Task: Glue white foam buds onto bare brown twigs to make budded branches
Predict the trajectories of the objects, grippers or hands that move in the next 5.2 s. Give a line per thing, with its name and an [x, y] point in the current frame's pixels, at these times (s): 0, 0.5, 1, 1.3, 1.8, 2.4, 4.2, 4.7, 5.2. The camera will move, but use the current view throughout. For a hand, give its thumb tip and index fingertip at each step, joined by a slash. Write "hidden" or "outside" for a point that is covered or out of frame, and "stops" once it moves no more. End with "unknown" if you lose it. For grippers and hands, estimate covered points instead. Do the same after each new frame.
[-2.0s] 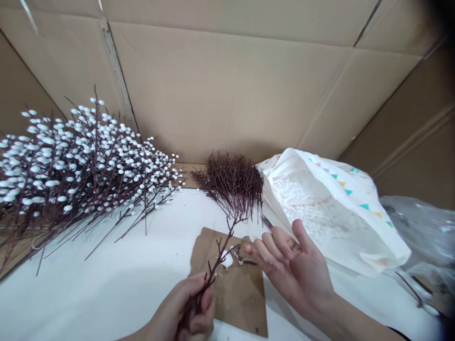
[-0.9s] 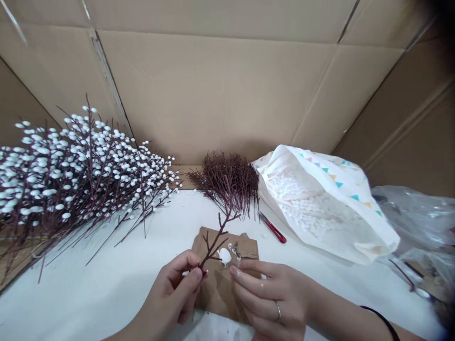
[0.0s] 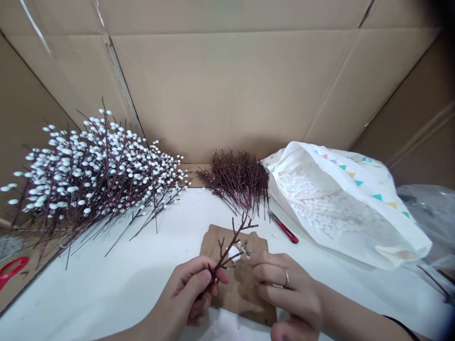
bare brown twig: [229, 248] [229, 257] [239, 264] [238, 264] [243, 266] [243, 266] [278, 284] [283, 295] [231, 241]
left hand: [219, 267]/[224, 282] [218, 272]/[228, 294] [219, 292]/[220, 292] [220, 293]/[218, 292] [218, 306]/[214, 295] [221, 299]/[212, 288] [214, 309]/[241, 295] [208, 317]/[239, 303] [203, 274]/[218, 252]
right hand: outside/[260, 311] outside/[261, 323] outside/[255, 312] [271, 335]/[258, 310] [270, 325]/[258, 303] [270, 319]/[256, 297] unknown

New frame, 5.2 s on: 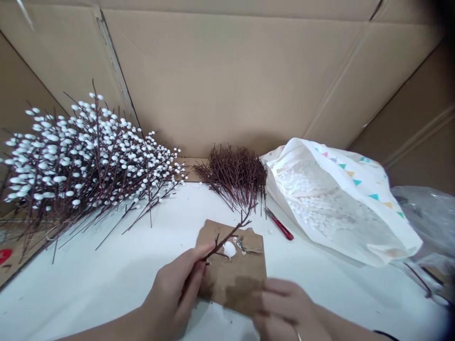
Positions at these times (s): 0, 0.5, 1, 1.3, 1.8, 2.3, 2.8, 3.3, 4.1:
bare brown twig: [227, 237] [212, 233] [211, 222] [212, 227] [210, 222] [209, 223] [211, 225] [214, 225] [225, 227]
small cardboard scrap applicator: [251, 244] [252, 244] [254, 239] [254, 242] [252, 241] [252, 242] [247, 242] [241, 252] [255, 241]
left hand: [198, 269]/[214, 248] [196, 259]/[197, 249] [200, 245]/[205, 245] [203, 247]/[202, 265] [206, 249]/[203, 267] [205, 243]/[205, 258] [206, 244]/[205, 260] [208, 247]/[204, 263] [218, 260]/[207, 266]

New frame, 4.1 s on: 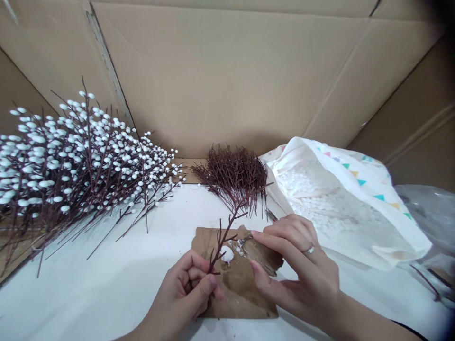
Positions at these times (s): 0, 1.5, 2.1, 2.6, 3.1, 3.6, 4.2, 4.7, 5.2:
bare brown twig: [225, 234] [226, 233] [225, 231] [229, 233] [229, 233] [224, 234] [215, 232] [210, 231] [209, 229]
small cardboard scrap applicator: [262, 254] [261, 252] [264, 246] [261, 242] [260, 247] [260, 251] [270, 235] [252, 247] [247, 254]
left hand: [219, 272]/[208, 277] [216, 270]/[206, 278] [215, 266]/[205, 276] [217, 269]/[205, 277] [218, 269]/[206, 278] [214, 264]/[205, 275] [201, 254]/[206, 270] [199, 254]/[204, 281] [199, 255]/[200, 283]
right hand: [257, 255]/[255, 242] [257, 249]/[255, 240] [260, 248]/[258, 235] [259, 245]/[256, 230] [258, 248]/[253, 235] [258, 252]/[251, 240] [265, 237]/[262, 227] [250, 248]/[245, 237] [245, 255]/[237, 247]

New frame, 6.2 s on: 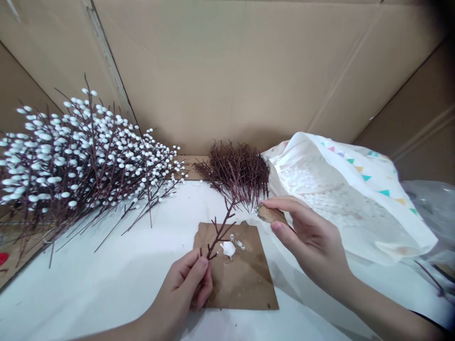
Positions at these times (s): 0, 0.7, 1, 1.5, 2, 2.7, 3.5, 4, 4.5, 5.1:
bare brown twig: [222, 227] [228, 229] [228, 229] [229, 228] [230, 228] [229, 227] [232, 229] [236, 233] stops
small cardboard scrap applicator: [271, 215] [264, 222] [265, 221] [266, 223] [276, 215] [264, 226] [272, 217] [267, 215] [276, 214] [269, 212]
left hand: [206, 253]/[204, 285] [211, 256]/[213, 283] [210, 255]/[213, 283] [210, 256]/[213, 284] [210, 257]/[213, 283] [210, 256]/[213, 282] [211, 259]/[216, 284] [216, 263]/[220, 285] [213, 261]/[219, 283] [214, 264]/[219, 287]
right hand: [271, 220]/[263, 208] [262, 228]/[257, 213] [264, 226]/[258, 212] [263, 226]/[258, 212] [271, 219]/[267, 205] [257, 226]/[258, 214] [264, 217]/[265, 205] [261, 216]/[261, 205] [268, 213]/[268, 202] [264, 214]/[261, 201]

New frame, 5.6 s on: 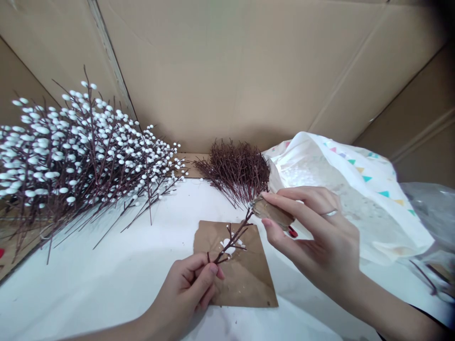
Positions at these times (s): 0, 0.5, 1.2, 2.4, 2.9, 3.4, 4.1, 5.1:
bare brown twig: [238, 230] [234, 227] [214, 215] [221, 217] [224, 217] [225, 218] [220, 214] [225, 219]
small cardboard scrap applicator: [272, 212] [277, 216] [296, 199] [266, 206] [272, 208] [273, 211] [280, 209] [275, 212]
left hand: [217, 261]/[221, 282] [214, 256]/[219, 278] [196, 242]/[203, 249] [205, 248]/[204, 262] [206, 251]/[205, 264] [205, 248]/[206, 266] [200, 244]/[199, 267] [204, 246]/[203, 268]
right hand: [268, 212]/[266, 201] [270, 216]/[272, 202] [296, 205]/[290, 189] [272, 205]/[254, 204] [273, 209]/[258, 201] [268, 214]/[258, 201] [276, 214]/[266, 197] [273, 217]/[261, 201]

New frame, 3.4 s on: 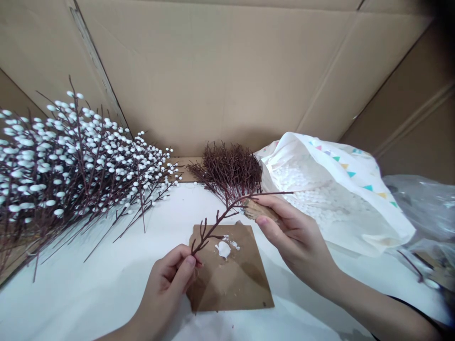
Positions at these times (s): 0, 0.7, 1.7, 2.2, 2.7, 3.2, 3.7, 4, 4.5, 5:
bare brown twig: [218, 222] [212, 218] [217, 222] [217, 222] [207, 214] [184, 214] [191, 216] [200, 218] [201, 221] [201, 224]
small cardboard scrap applicator: [260, 212] [267, 210] [262, 213] [262, 217] [258, 215] [244, 243] [241, 246] [253, 221] [242, 243] [240, 246]
left hand: [197, 254]/[200, 271] [192, 250]/[193, 273] [196, 251]/[197, 274] [197, 250]/[197, 273] [189, 247]/[194, 259] [182, 246]/[188, 249] [187, 248]/[194, 252] [192, 250]/[191, 275] stops
right hand: [256, 215]/[246, 203] [263, 215]/[253, 199] [261, 218]/[248, 203] [259, 222]/[247, 208] [256, 218]/[245, 206] [242, 248]/[231, 237] [240, 249]/[229, 240] [250, 222]/[239, 217] [240, 246]/[228, 238] [238, 249]/[228, 243]

